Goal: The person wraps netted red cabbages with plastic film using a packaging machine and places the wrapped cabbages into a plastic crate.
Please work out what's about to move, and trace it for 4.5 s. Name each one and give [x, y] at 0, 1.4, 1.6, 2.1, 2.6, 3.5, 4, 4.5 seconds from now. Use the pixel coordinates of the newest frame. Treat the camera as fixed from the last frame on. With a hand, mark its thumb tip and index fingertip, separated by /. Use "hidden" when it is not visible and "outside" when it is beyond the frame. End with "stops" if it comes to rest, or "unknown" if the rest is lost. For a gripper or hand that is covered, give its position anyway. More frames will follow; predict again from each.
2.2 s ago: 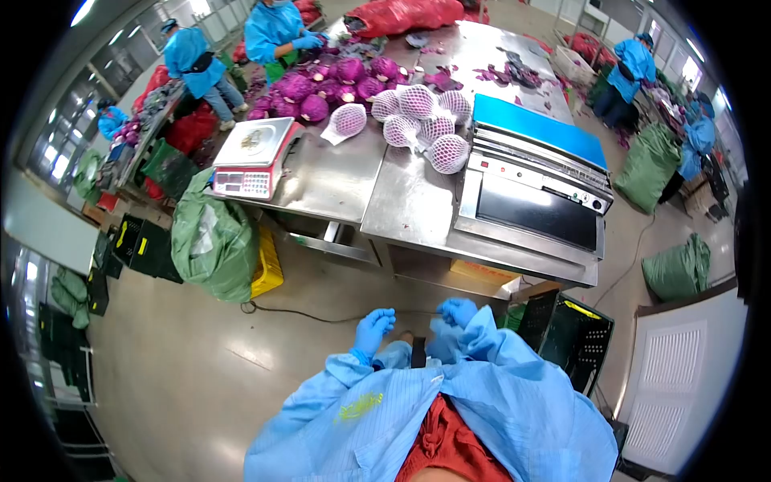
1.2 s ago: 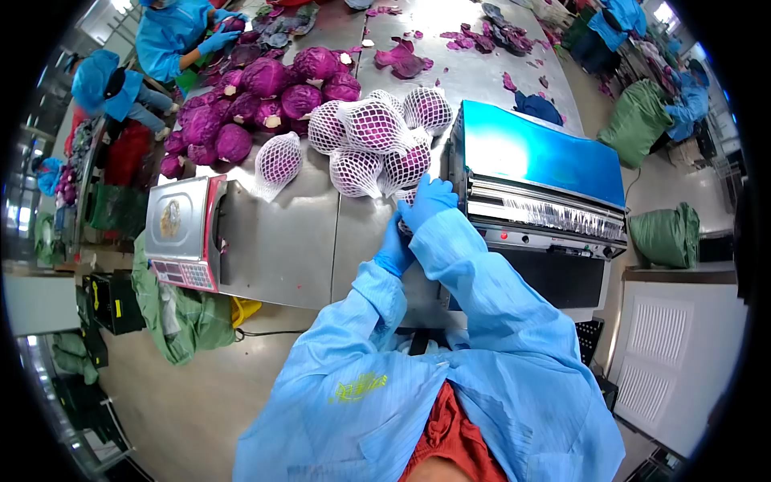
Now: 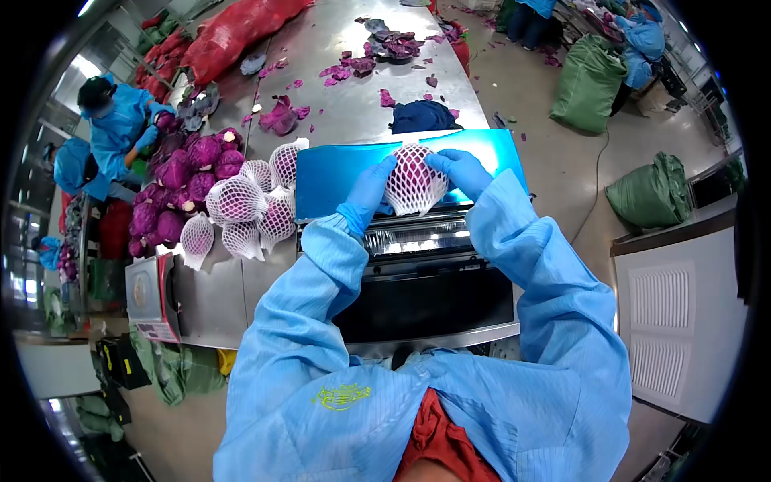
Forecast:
left hand: [392, 155]/[401, 170] [348, 231]/[346, 225] [340, 253]/[335, 246] [368, 271]/[379, 266] outside [347, 247]/[344, 253] [347, 239]/[350, 246] [308, 236]/[313, 248]
right hand: [428, 157]/[428, 163] [498, 196]/[494, 195] [521, 225]/[525, 230] [512, 223]/[517, 241] [517, 228]/[514, 233] [517, 227]/[514, 234] [507, 222]/[506, 231] [540, 216]/[546, 227]

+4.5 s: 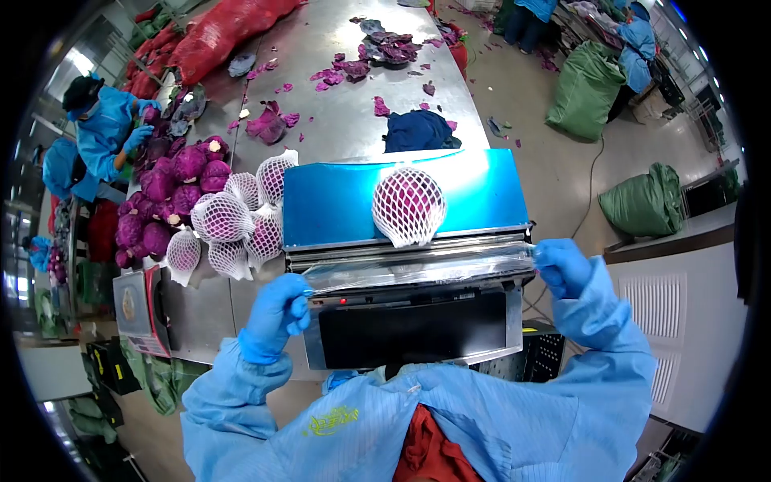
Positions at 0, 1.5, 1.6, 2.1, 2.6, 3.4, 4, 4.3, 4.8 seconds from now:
red cabbage in white foam net: [408, 205] [410, 325] [412, 327] [404, 333] [411, 326] [432, 371] [435, 435] [418, 465] [460, 443]
clear plastic wrapping film: [419, 265] [415, 303] [416, 303] [406, 337] [410, 328] [428, 261] stops
left hand: [296, 278]/[302, 291] [371, 361]/[362, 330] [360, 363]/[361, 332] [349, 363]/[348, 356] [348, 320]/[347, 322] [423, 340]/[448, 340] [439, 432]/[454, 407] [419, 468]/[422, 409] [469, 436]/[474, 428]
right hand: [540, 255]/[546, 267] [450, 352]/[451, 300] [462, 345]/[456, 302] [477, 356]/[470, 352] [473, 314]/[473, 325] [457, 337]/[462, 334] [443, 410]/[440, 408] [419, 444]/[421, 438] [475, 445]/[475, 430]

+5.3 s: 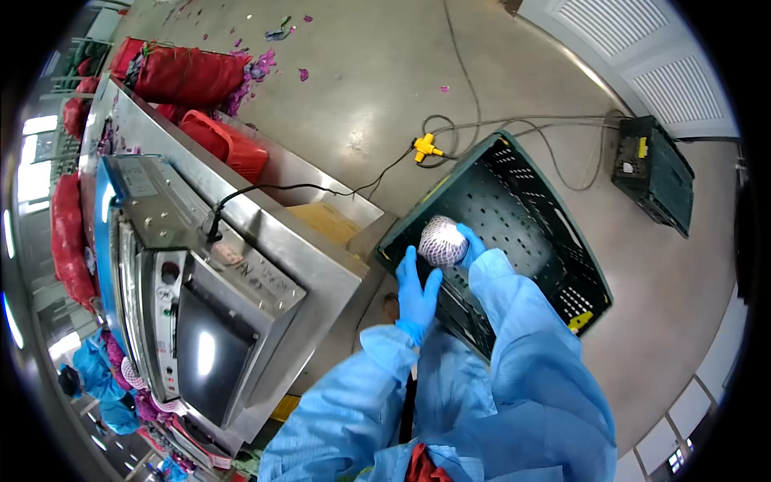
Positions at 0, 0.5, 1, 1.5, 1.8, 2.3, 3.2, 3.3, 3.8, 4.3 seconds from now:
red cabbage in white foam net: [136, 371] [136, 371] [136, 371] [136, 371] [137, 371] [120, 386] [101, 314] [97, 320] [101, 311] [107, 305]
left hand: [435, 273]/[411, 250] [403, 316]/[398, 298] [294, 419]/[293, 398] [149, 403]/[146, 400] [138, 380]/[148, 388] [127, 396]/[131, 386] [88, 331]/[95, 316] [86, 333]/[90, 317] [90, 345]/[97, 326] [99, 341]/[96, 326]
right hand: [459, 225]/[442, 227] [424, 223]/[437, 221] [410, 260]/[408, 237] [131, 422]/[113, 399] [128, 368]/[127, 345] [115, 401]/[105, 376] [96, 317]/[91, 292] [85, 331]/[81, 307] [89, 318]/[93, 300] [89, 313]/[97, 281]

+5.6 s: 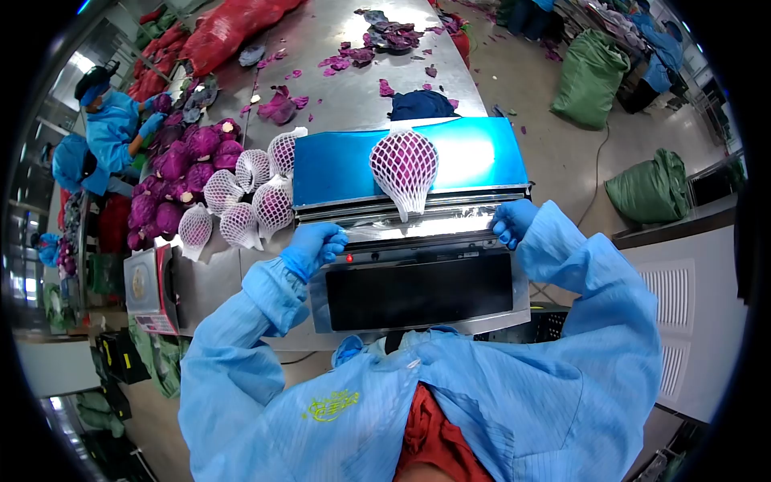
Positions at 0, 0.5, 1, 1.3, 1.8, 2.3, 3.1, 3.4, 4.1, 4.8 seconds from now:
red cabbage in white foam net: [404, 165] [404, 165] [404, 165] [404, 165] [406, 171] [414, 299] [410, 297] [416, 316] [432, 301] [414, 345]
clear plastic wrapping film: [419, 225] [419, 225] [413, 227] [406, 135] [406, 180] [419, 266] [415, 284] [417, 314] [424, 219] [424, 219]
left hand: [338, 227]/[343, 235] [336, 226]/[341, 234] [302, 241]/[309, 249] [343, 154]/[332, 114] [388, 166]/[376, 165] [390, 287]/[386, 294] [350, 327]/[352, 322] [339, 294]/[353, 302] [405, 283]/[403, 281] [401, 347]/[427, 322]
right hand: [497, 214]/[492, 222] [492, 208]/[488, 220] [524, 209]/[526, 219] [493, 105]/[485, 101] [422, 173]/[425, 147] [434, 290]/[433, 287] [482, 312]/[471, 307] [485, 297]/[476, 306] [450, 277]/[454, 270] [443, 302]/[441, 298]

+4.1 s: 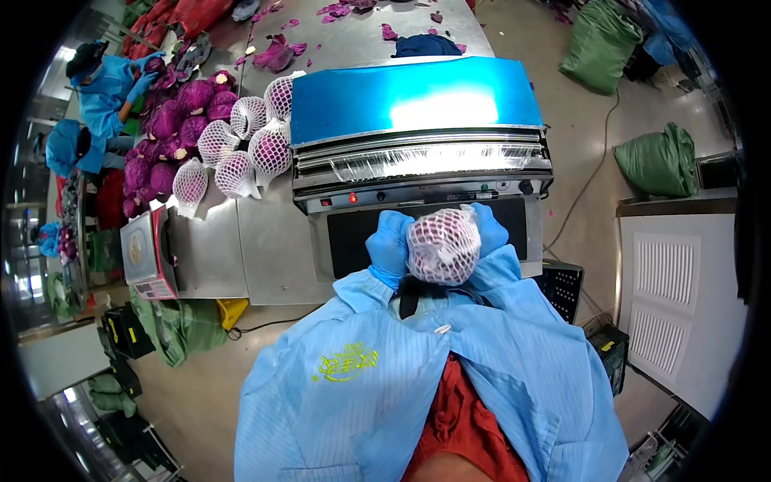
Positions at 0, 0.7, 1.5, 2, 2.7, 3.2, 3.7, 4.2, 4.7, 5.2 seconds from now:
red cabbage in white foam net: [442, 246] [425, 292] [410, 332] [448, 340] [530, 296] [514, 276] [526, 276] hidden hidden hidden
red cabbage in white foam net: [236, 174] [236, 174] [236, 174] [236, 174] [236, 174] [236, 174] [236, 174] [236, 174] [233, 174] [204, 187]
left hand: [414, 223]/[412, 222] [412, 291]/[440, 266] [396, 328]/[423, 307] [442, 311]/[450, 315] [519, 304]/[520, 291] [492, 304]/[492, 298] [491, 309]/[489, 304] [333, 307]/[339, 298] [228, 178]/[240, 180] [203, 199]/[206, 190]
right hand: [462, 218]/[467, 211] [459, 240]/[457, 236] [406, 297]/[400, 292] [452, 356]/[473, 320] [544, 300]/[533, 290] [529, 275]/[520, 267] [522, 300]/[520, 296] [535, 258]/[518, 243] [216, 181]/[231, 148] [200, 215]/[212, 170]

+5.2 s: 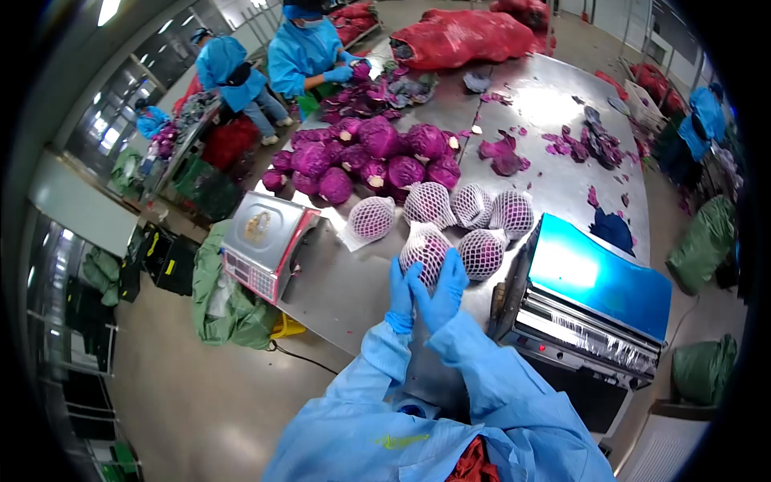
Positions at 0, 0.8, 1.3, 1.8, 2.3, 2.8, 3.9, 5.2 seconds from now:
red cabbage in white foam net: [426, 254] [636, 294] [628, 298] [630, 305] [630, 305] [630, 305] [629, 303] [591, 395]
clear plastic wrapping film: [584, 335] [584, 335] [584, 335] [584, 335] [590, 339] [588, 341] [606, 308] [581, 386]
left hand: [417, 264]/[417, 254] [635, 289]/[623, 285] [631, 292]/[618, 282] [608, 306]/[597, 283] [561, 337]/[550, 328] [569, 321]/[567, 329] [637, 295]/[624, 282] [555, 402]/[559, 398]
right hand: [414, 282]/[457, 251] [632, 310]/[655, 292] [638, 305]/[642, 286] [653, 323]/[656, 305] [651, 359]/[644, 366] [645, 353]/[642, 362] [639, 315]/[639, 289] [612, 427]/[614, 420]

